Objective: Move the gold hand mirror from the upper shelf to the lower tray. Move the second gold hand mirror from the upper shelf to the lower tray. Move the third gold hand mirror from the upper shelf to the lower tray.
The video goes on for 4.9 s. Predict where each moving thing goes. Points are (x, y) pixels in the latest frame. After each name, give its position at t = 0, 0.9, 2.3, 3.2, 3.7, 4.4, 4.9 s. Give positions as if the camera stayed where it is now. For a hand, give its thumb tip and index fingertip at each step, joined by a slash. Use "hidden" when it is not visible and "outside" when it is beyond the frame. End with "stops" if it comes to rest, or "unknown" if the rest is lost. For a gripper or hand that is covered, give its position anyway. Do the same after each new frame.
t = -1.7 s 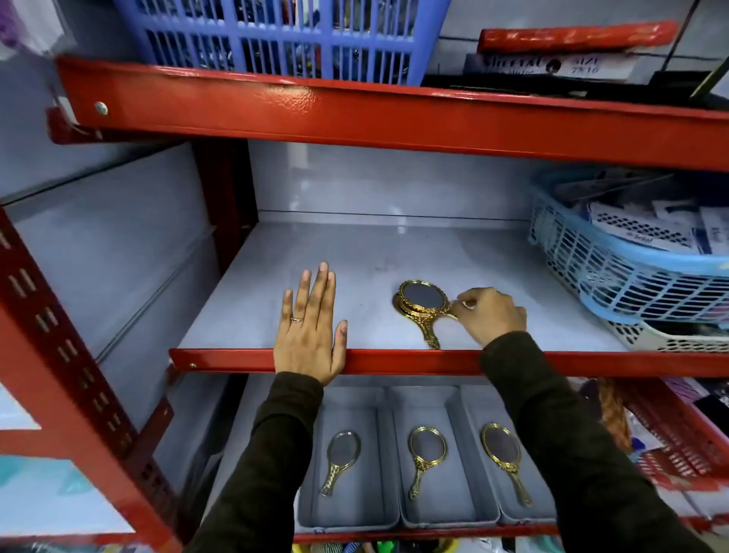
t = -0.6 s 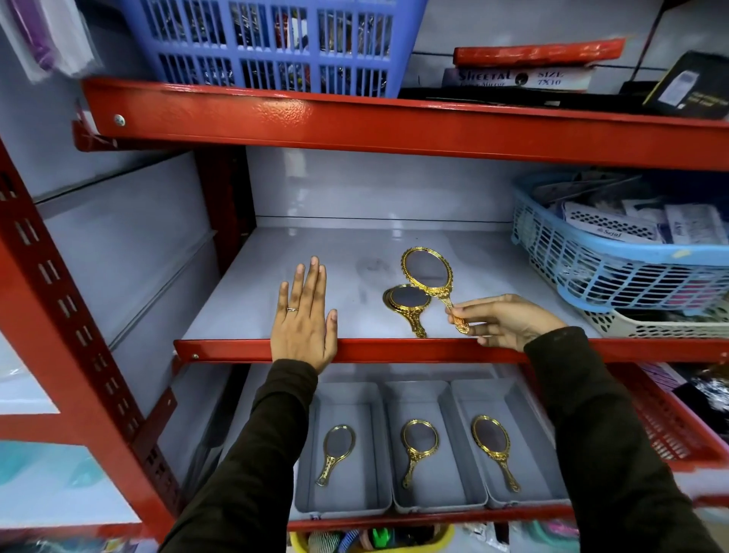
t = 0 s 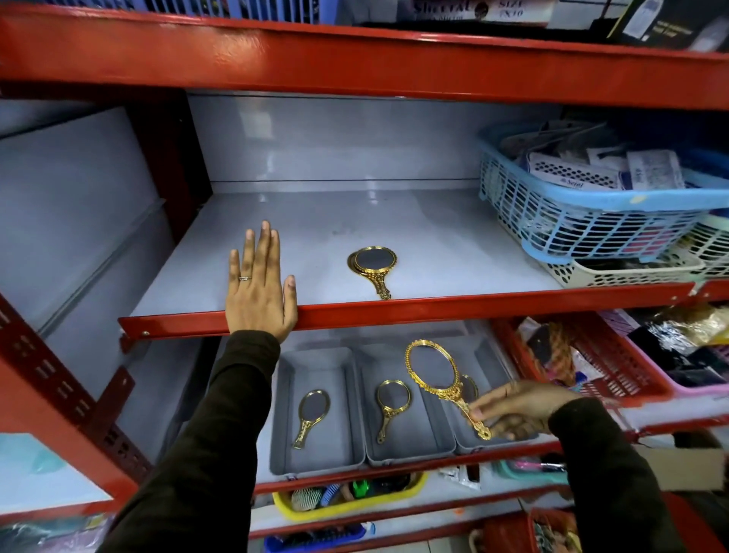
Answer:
large oval gold hand mirror: (441, 377) (463, 392) stops
round gold hand mirror: (376, 266) (376, 266) (375, 261) (385, 360) (398, 389) (392, 395) (392, 395)
right hand: (476, 419)/(467, 416) (476, 411)/(482, 420) (372, 282)/(389, 275) (412, 400)/(407, 397) (401, 413)/(404, 413) (408, 400)/(408, 403) (372, 271)/(375, 269)

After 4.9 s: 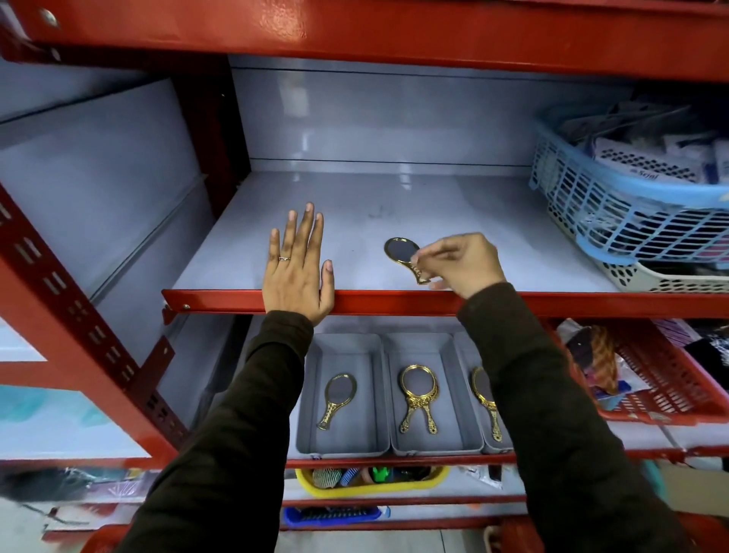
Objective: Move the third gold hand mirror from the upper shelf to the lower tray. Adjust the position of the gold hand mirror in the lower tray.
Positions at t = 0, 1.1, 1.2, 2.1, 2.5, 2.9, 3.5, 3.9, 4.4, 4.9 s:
small gold hand mirror: (404, 254) (382, 328) (361, 386) (341, 393) stops
left hand: (324, 262)/(310, 213) (323, 263)/(307, 214) (322, 263)/(307, 214) (326, 265)/(315, 216) (329, 263)/(317, 218) (420, 355)/(418, 312) (493, 371)/(484, 383) (485, 383)/(475, 405) (473, 389)/(472, 411) (478, 395)/(484, 411)
right hand: (414, 261)/(416, 259) (401, 366)/(393, 364) (385, 405)/(378, 405) (343, 407)/(350, 411) (391, 392)/(388, 403) (463, 409)/(455, 415) (536, 377)/(523, 392) (524, 386)/(513, 410) (509, 398)/(500, 411) (515, 415)/(514, 410)

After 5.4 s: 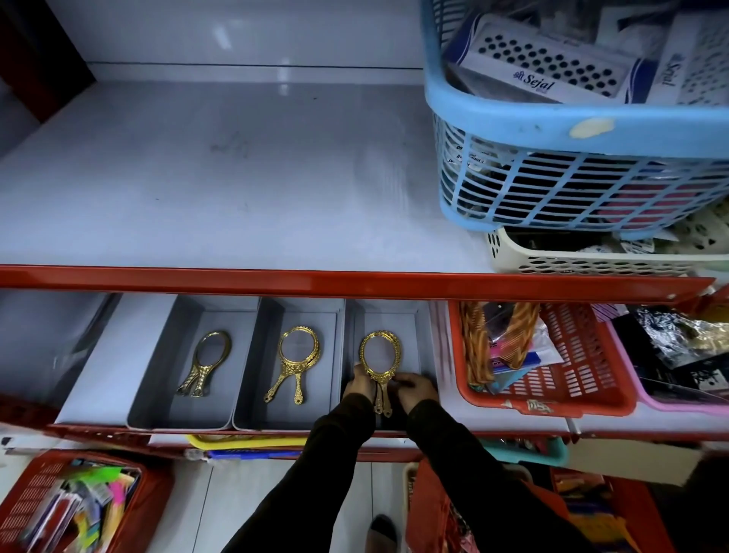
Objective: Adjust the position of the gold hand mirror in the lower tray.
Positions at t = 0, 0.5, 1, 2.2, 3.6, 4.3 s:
left hand: (358, 360)/(372, 380) (362, 358)/(372, 380) (359, 339)/(363, 359) (270, 324)/(287, 339) (259, 350)/(283, 372) (256, 341)/(284, 360)
right hand: (390, 391)/(385, 383) (399, 387)/(392, 387) (404, 365)/(394, 359) (319, 347)/(307, 341) (310, 377)/(314, 378) (298, 366)/(290, 363)

